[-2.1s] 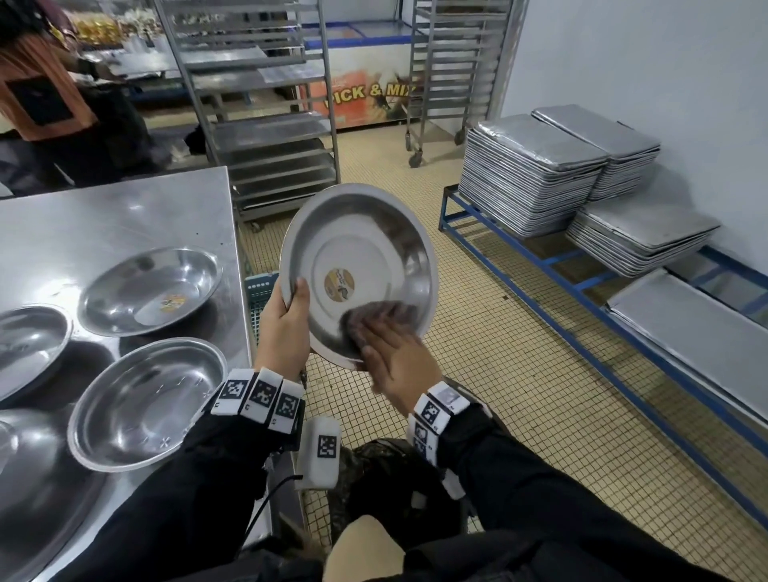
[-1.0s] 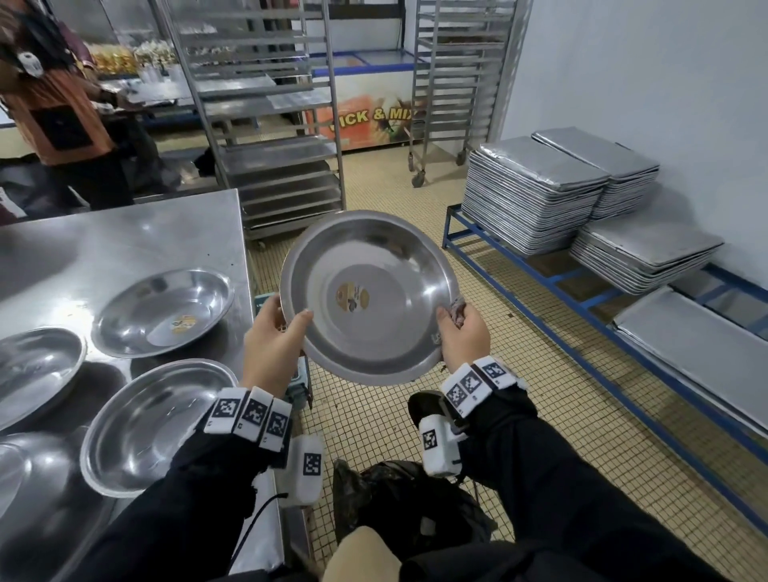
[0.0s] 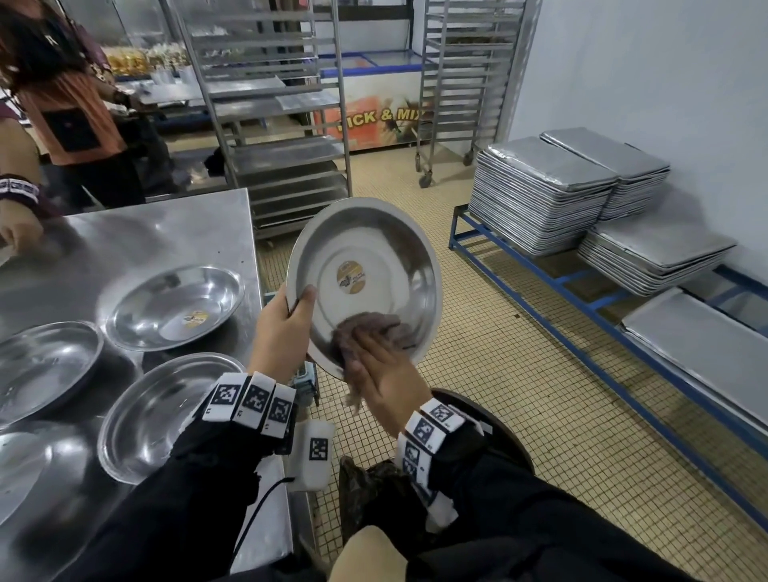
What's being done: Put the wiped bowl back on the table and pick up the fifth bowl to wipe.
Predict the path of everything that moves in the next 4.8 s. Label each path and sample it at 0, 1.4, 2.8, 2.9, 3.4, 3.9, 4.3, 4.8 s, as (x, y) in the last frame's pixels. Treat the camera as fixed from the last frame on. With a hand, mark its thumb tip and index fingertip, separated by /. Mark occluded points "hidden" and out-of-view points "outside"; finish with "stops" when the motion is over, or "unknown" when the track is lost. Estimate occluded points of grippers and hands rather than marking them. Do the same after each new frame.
shallow steel bowl with round sticker: (365, 286) (362, 252) (354, 298) (357, 303) (372, 286) (347, 256) (343, 299) (350, 294)
grey-purple cloth: (370, 330) (444, 297) (409, 312) (423, 293) (457, 291) (429, 299) (386, 316) (390, 315)
left hand: (311, 283)/(322, 289) (349, 309)/(326, 282) (297, 287)/(314, 284) (303, 291)/(320, 291) (318, 287)/(311, 277) (326, 309)/(315, 284) (297, 305)/(301, 289) (295, 289)/(307, 282)
right hand: (360, 357)/(353, 335) (429, 289)/(431, 290) (394, 346)/(391, 318) (412, 328)/(417, 290) (445, 291)/(448, 290) (425, 289)/(426, 285) (376, 335)/(372, 325) (367, 348)/(360, 328)

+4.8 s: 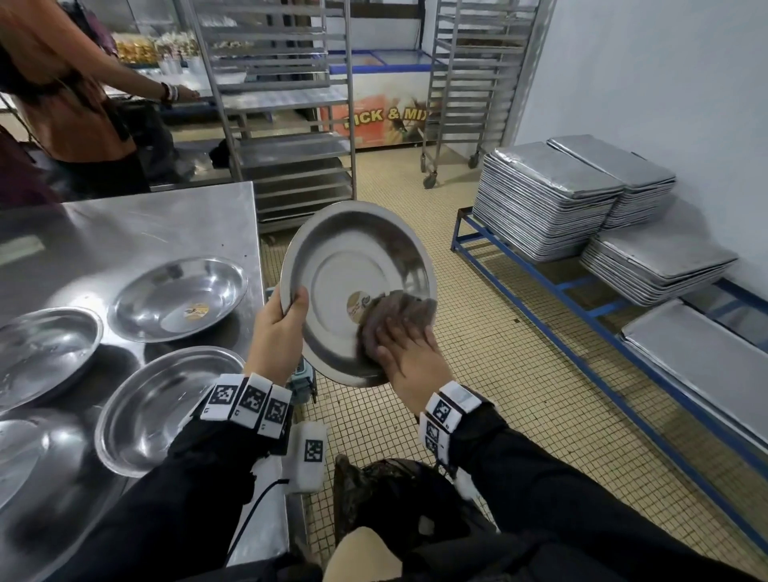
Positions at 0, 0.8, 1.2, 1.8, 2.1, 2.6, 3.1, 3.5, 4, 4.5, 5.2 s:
shallow steel bowl with round sticker: (358, 293) (369, 310) (378, 285) (376, 315) (379, 302) (397, 313) (404, 297) (402, 294) (395, 286) (384, 256) (384, 246)
grey-purple cloth: (396, 316) (444, 276) (467, 281) (458, 277) (472, 296) (488, 285) (497, 289) (500, 285) (491, 294) (470, 285) (477, 263)
left hand: (302, 286)/(314, 279) (303, 292)/(321, 292) (318, 286)/(327, 280) (298, 288)/(327, 301) (309, 290)/(334, 291) (319, 285)/(342, 287) (325, 278)/(345, 280) (321, 285)/(353, 291) (303, 270)/(339, 267) (339, 275)/(363, 288) (331, 262)/(357, 268)
right hand: (372, 348)/(364, 328) (440, 285)/(444, 263) (457, 285)/(463, 274) (454, 280)/(449, 278) (459, 301)/(459, 292) (478, 287)/(473, 286) (485, 296)/(484, 286) (492, 282)/(487, 279) (476, 287)/(477, 277) (457, 277)/(462, 270) (463, 260)/(469, 247)

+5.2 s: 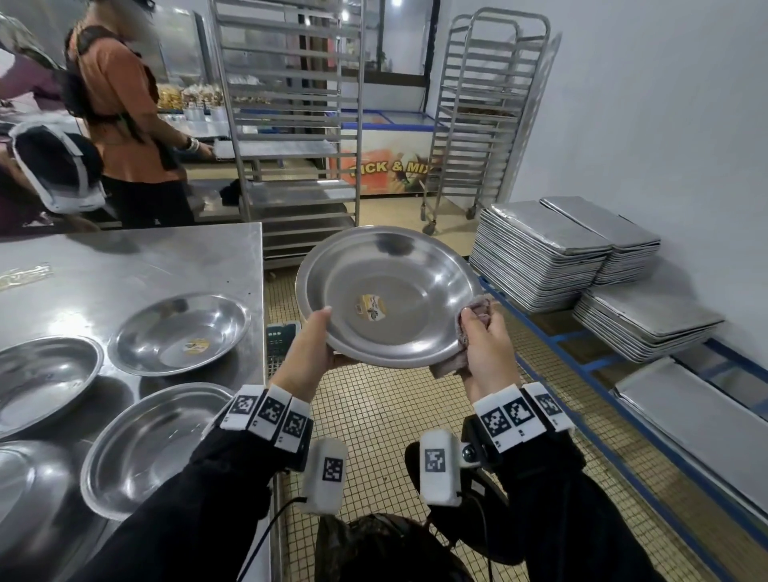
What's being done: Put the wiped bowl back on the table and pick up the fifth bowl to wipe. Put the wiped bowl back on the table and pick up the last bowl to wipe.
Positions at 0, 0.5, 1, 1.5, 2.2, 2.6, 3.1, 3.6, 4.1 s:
shallow steel bowl with round sticker: (389, 296) (390, 305) (390, 291) (388, 299) (268, 363) outside outside outside outside
grey-purple cloth: (475, 317) (484, 303) (473, 323) (463, 327) (364, 353) (136, 371) outside outside outside
left hand: (338, 309)/(362, 316) (318, 294)/(348, 299) (329, 302)/(357, 303) (351, 329)/(368, 336) (156, 372)/(158, 357) outside outside outside outside
right hand: (462, 313)/(467, 301) (469, 302)/(472, 290) (456, 315)/(464, 301) (451, 321)/(460, 316) (337, 351)/(337, 346) (90, 388)/(106, 372) outside outside outside

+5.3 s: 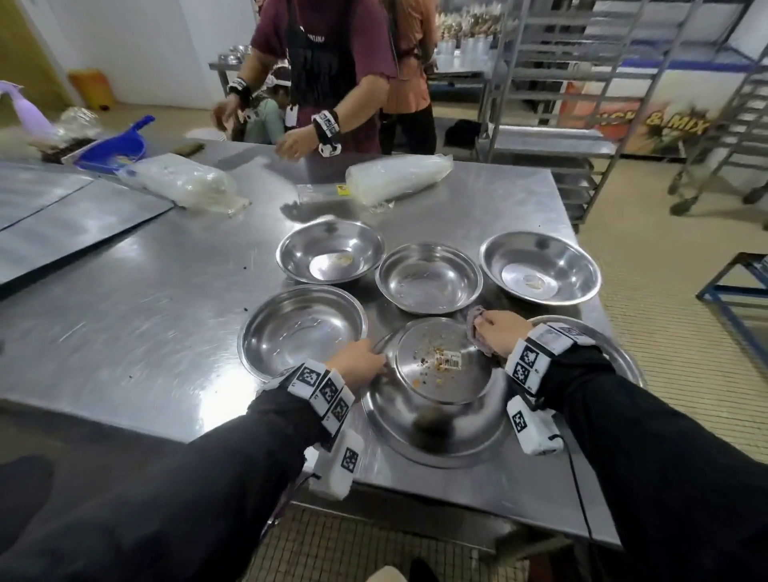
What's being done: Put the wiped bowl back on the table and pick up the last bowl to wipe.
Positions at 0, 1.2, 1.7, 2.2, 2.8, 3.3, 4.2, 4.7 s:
deep steel bowl with barcode label: (439, 384) (419, 462) (436, 476) (572, 360) (735, 392) (758, 404) (711, 366) (700, 369)
grey-purple cloth: (478, 324) (472, 403) (512, 414) (721, 334) outside outside outside outside
left hand: (380, 356)/(376, 356) (383, 479)/(342, 495) (380, 505)/(373, 495) (517, 326)/(490, 348) (652, 345)/(663, 363) (713, 362)/(706, 382) (684, 333)/(693, 347) (683, 330)/(692, 346)
right hand: (479, 317)/(479, 331) (479, 410)/(477, 396) (530, 411)/(511, 402) (757, 327)/(743, 318) outside outside outside outside

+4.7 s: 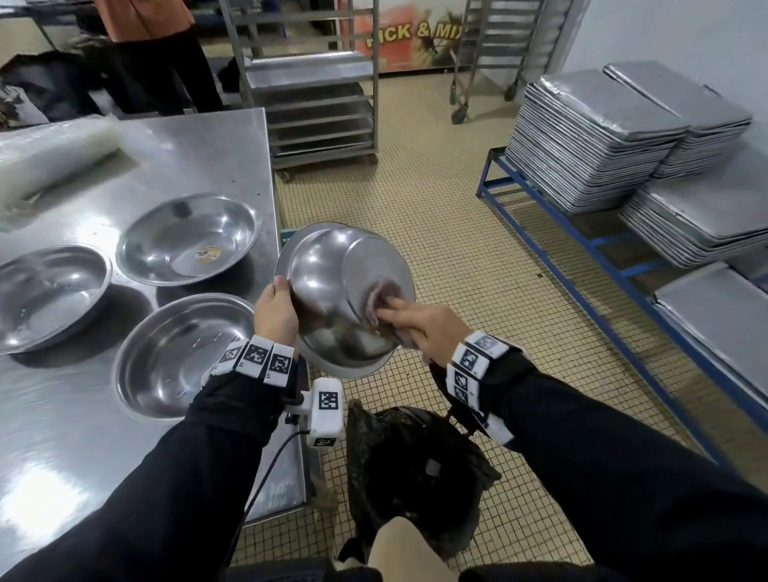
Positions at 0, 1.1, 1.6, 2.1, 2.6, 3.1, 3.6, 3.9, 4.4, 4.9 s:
deep steel bowl with barcode label: (347, 298) (373, 290) (390, 286) (384, 276) (385, 283) (381, 329) (390, 317) (399, 322) (417, 345) (402, 354)
grey-purple cloth: (386, 305) (459, 330) (443, 234) (423, 272) (461, 267) (411, 260) (451, 275) (457, 260) (498, 320) (436, 304)
left hand: (278, 277)/(298, 288) (306, 262)/(331, 272) (330, 251)/(353, 268) (319, 250)/(343, 266) (318, 252)/(341, 268) (352, 271)/(363, 289) (354, 262)/(365, 290) (386, 267)/(377, 303) (361, 293)/(371, 290) (396, 297)/(394, 306)
right hand: (402, 330)/(382, 313) (480, 317)/(476, 301) (422, 254)/(427, 218) (384, 309)/(407, 264) (458, 288)/(469, 256) (399, 290)/(401, 271) (419, 308)/(424, 277) (442, 281)/(449, 256) (494, 312)/(482, 319) (438, 304)/(433, 297)

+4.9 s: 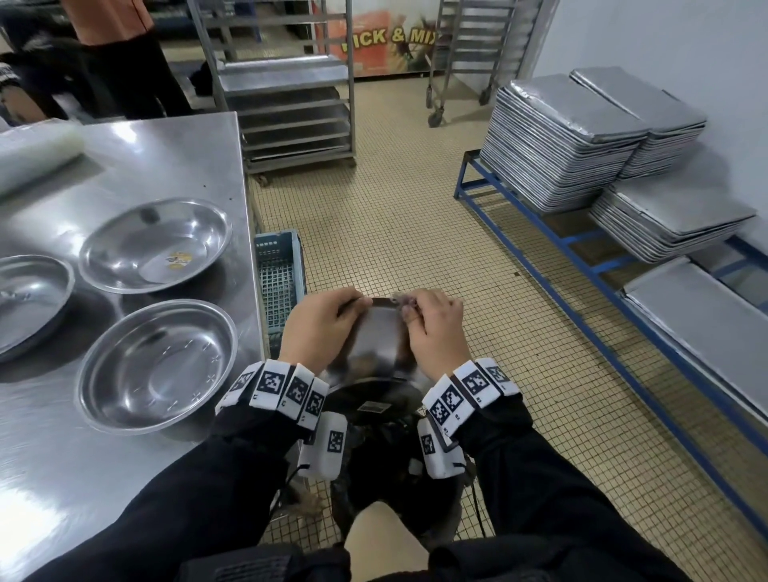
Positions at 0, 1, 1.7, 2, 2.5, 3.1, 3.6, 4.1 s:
deep steel bowl with barcode label: (374, 354) (356, 336) (380, 348) (379, 355) (369, 347) (369, 324) (381, 333) (374, 344)
grey-purple cloth: (407, 304) (401, 273) (462, 320) (431, 296) (412, 282) (431, 281) (452, 281) (449, 301)
left hand: (365, 298)/(365, 306) (345, 266)/(346, 299) (320, 294)/(331, 299) (361, 299)/(363, 282) (344, 294)/(347, 305) (330, 271)/(335, 292) (329, 281)/(335, 303) (312, 299)/(319, 288)
right hand: (408, 304)/(404, 296) (374, 308)/(380, 277) (460, 314)/(450, 318) (431, 299)/(428, 299) (406, 296)/(407, 277) (419, 293)/(422, 278) (455, 284)/(446, 279) (448, 302)/(441, 306)

